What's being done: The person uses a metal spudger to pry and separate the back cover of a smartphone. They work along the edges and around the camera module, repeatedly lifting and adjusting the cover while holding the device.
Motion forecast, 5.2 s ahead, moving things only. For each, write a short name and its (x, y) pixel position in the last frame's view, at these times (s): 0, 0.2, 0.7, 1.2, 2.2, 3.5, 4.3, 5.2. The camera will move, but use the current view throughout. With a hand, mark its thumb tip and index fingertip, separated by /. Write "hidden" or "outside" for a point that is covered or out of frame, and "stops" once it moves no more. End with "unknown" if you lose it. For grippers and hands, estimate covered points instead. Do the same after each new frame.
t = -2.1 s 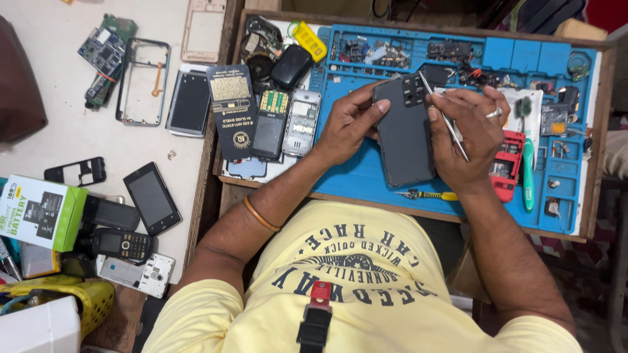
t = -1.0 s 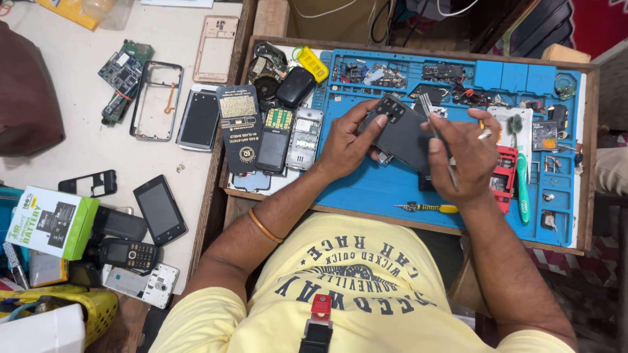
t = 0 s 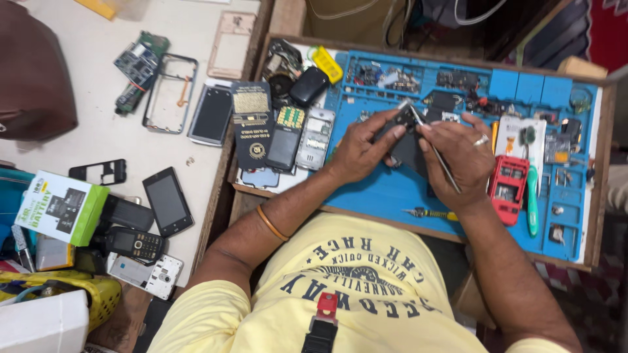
dark gray smartphone back cover: (407, 142) (408, 137) (408, 109) (413, 126) (419, 129) (430, 138) (416, 132) (402, 128)
metal tweezers (prying tool): (435, 149) (434, 151) (484, 129) (479, 143) (486, 152) (484, 155) (474, 154) (445, 159)
left hand: (400, 131)/(406, 108) (397, 129)/(405, 109) (361, 105)/(366, 88) (373, 112)/(379, 112) (242, 191)/(195, 147) (422, 166)/(421, 118) (390, 122)/(398, 114) (374, 119)/(386, 108)
right hand: (418, 142)/(420, 132) (422, 138)/(423, 128) (467, 118)/(467, 108) (457, 125)/(456, 130) (472, 127)/(461, 139) (468, 129)/(456, 132) (452, 133)/(444, 138) (419, 148)/(414, 155)

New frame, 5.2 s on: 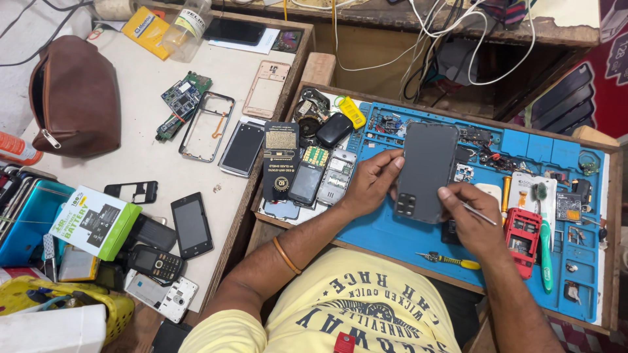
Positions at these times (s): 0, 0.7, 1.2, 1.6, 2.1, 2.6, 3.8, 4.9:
dark gray smartphone back cover: (426, 173) (427, 186) (425, 191) (426, 196) (428, 197) (429, 198) (419, 194) (416, 165)
metal tweezers (prying tool): (466, 206) (457, 207) (456, 212) (457, 216) (461, 216) (470, 216) (464, 205) (461, 203)
left hand: (400, 162)/(411, 154) (405, 177)/(405, 176) (403, 166)/(405, 166) (402, 170)/(400, 172) (405, 165)/(407, 157) (404, 162)/(409, 162) (421, 196)/(424, 192) (420, 188)/(424, 186)
right hand: (441, 193)/(435, 200) (436, 197)/(440, 196) (433, 202)/(442, 204) (433, 206)/(441, 206) (435, 207)/(442, 206) (448, 193)/(445, 207) (445, 196)/(445, 190) (438, 195)/(435, 191)

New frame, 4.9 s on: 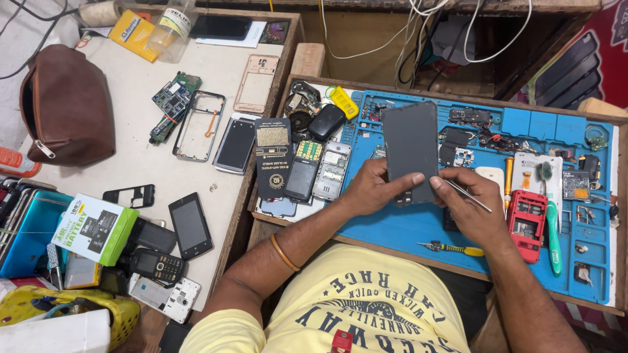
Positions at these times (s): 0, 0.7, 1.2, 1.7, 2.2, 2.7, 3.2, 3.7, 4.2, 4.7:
dark gray smartphone back cover: (411, 153) (414, 155) (409, 139) (412, 139) (390, 146) (395, 158) (395, 167) (397, 168) (389, 150) (397, 141)
metal tweezers (prying tool): (459, 189) (459, 192) (466, 198) (463, 203) (461, 193) (455, 197) (452, 194) (449, 195) (463, 188) (468, 187)
left hand: (416, 177)/(420, 175) (416, 179)/(420, 177) (420, 187)/(421, 188) (415, 184)/(415, 188) (422, 189)/(422, 181) (423, 194)/(424, 182) (423, 197)/(426, 182) (422, 193)/(426, 179) (421, 188)/(421, 181) (426, 193)/(424, 185)
right hand: (436, 183)/(433, 179) (438, 188)/(430, 177) (432, 191)/(436, 192) (437, 200)/(429, 190) (439, 189)/(438, 182) (440, 188)/(443, 181) (439, 187)/(441, 181) (436, 187)/(441, 182) (454, 178)/(459, 176) (448, 183)/(454, 174)

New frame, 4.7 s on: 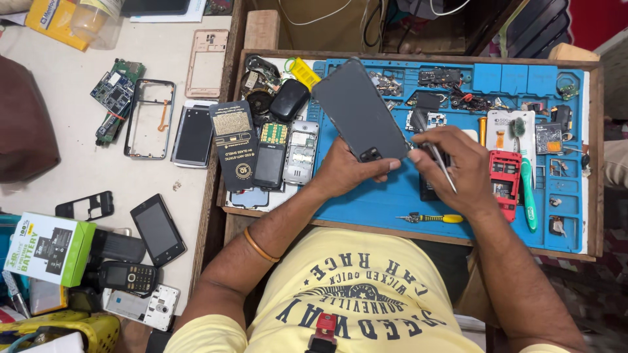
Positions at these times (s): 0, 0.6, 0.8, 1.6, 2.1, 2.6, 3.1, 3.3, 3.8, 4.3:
dark gray smartphone back cover: (359, 113) (400, 109) (399, 124) (360, 167) (359, 171) stops
metal tweezers (prying tool): (436, 153) (468, 150) (500, 135) (417, 172) (418, 184) (427, 173) (415, 194) (429, 178) (430, 181) (413, 210)
left hand: (395, 165)/(392, 156) (360, 133)/(359, 102) (357, 133)/(357, 102) (359, 128)/(363, 118) (364, 133)/(368, 123) (365, 134)/(367, 124) (365, 133)/(368, 122) (372, 142)/(377, 131) (370, 142)/(375, 132) (368, 137)/(372, 127)
right hand: (415, 152)/(420, 142) (443, 137)/(445, 132) (477, 125)/(477, 118) (406, 169)/(401, 149) (406, 179)/(401, 167) (412, 176)/(407, 167) (402, 198)/(396, 192) (414, 179)/(409, 172) (416, 183)/(411, 175) (403, 217)/(396, 213)

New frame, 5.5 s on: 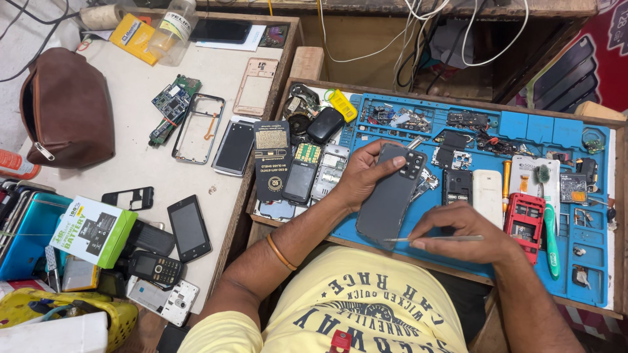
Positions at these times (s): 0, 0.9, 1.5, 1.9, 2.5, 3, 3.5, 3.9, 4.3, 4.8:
dark gray smartphone back cover: (391, 196) (390, 196) (392, 193) (398, 202) (418, 198) (418, 191) (417, 184) stops
metal tweezers (prying tool): (434, 238) (461, 197) (476, 192) (455, 196) (436, 197) (431, 197) (444, 190) (451, 188) (455, 187) (460, 189)
left hand: (400, 162)/(403, 153) (400, 163)/(403, 152) (402, 166)/(400, 151) (408, 177)/(410, 159) (409, 179)/(419, 157) (406, 173)/(414, 149) (407, 174)/(412, 148) stops
right hand: (423, 244)/(416, 239) (447, 194)/(448, 184) (459, 187)/(462, 179) (442, 189)/(449, 183) (426, 188)/(431, 183) (423, 189)/(428, 184) (431, 184)/(436, 178) (440, 178)/(446, 172) (441, 178)/(445, 173) (448, 178)/(456, 174)

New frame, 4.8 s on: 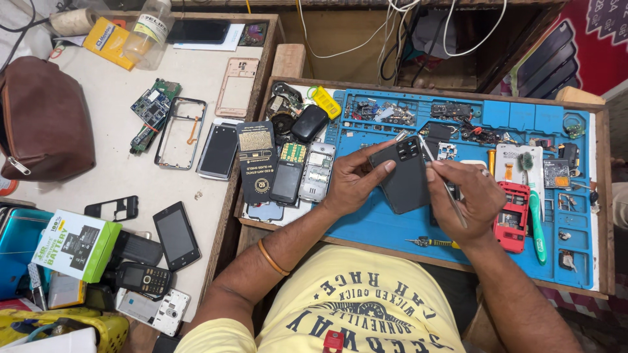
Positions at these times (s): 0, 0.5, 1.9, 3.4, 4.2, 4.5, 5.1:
dark gray smartphone back cover: (403, 175) (403, 176) (409, 178) (400, 176) (406, 149) (414, 170) (393, 131)
metal tweezers (prying tool): (443, 180) (435, 182) (418, 189) (416, 194) (479, 165) (480, 166) (434, 189)
left hand: (389, 167)/(392, 143) (390, 169)/(393, 143) (397, 176)/(400, 138) (371, 144)/(386, 142) (378, 155)/(375, 128) (398, 174)/(405, 161) (374, 146)/(379, 135)
right hand: (431, 170)/(438, 165) (420, 174)/(425, 169) (405, 187)/(409, 177) (402, 199)/(401, 192) (462, 158)/(468, 146) (465, 162)/(471, 149) (421, 185)/(418, 174)

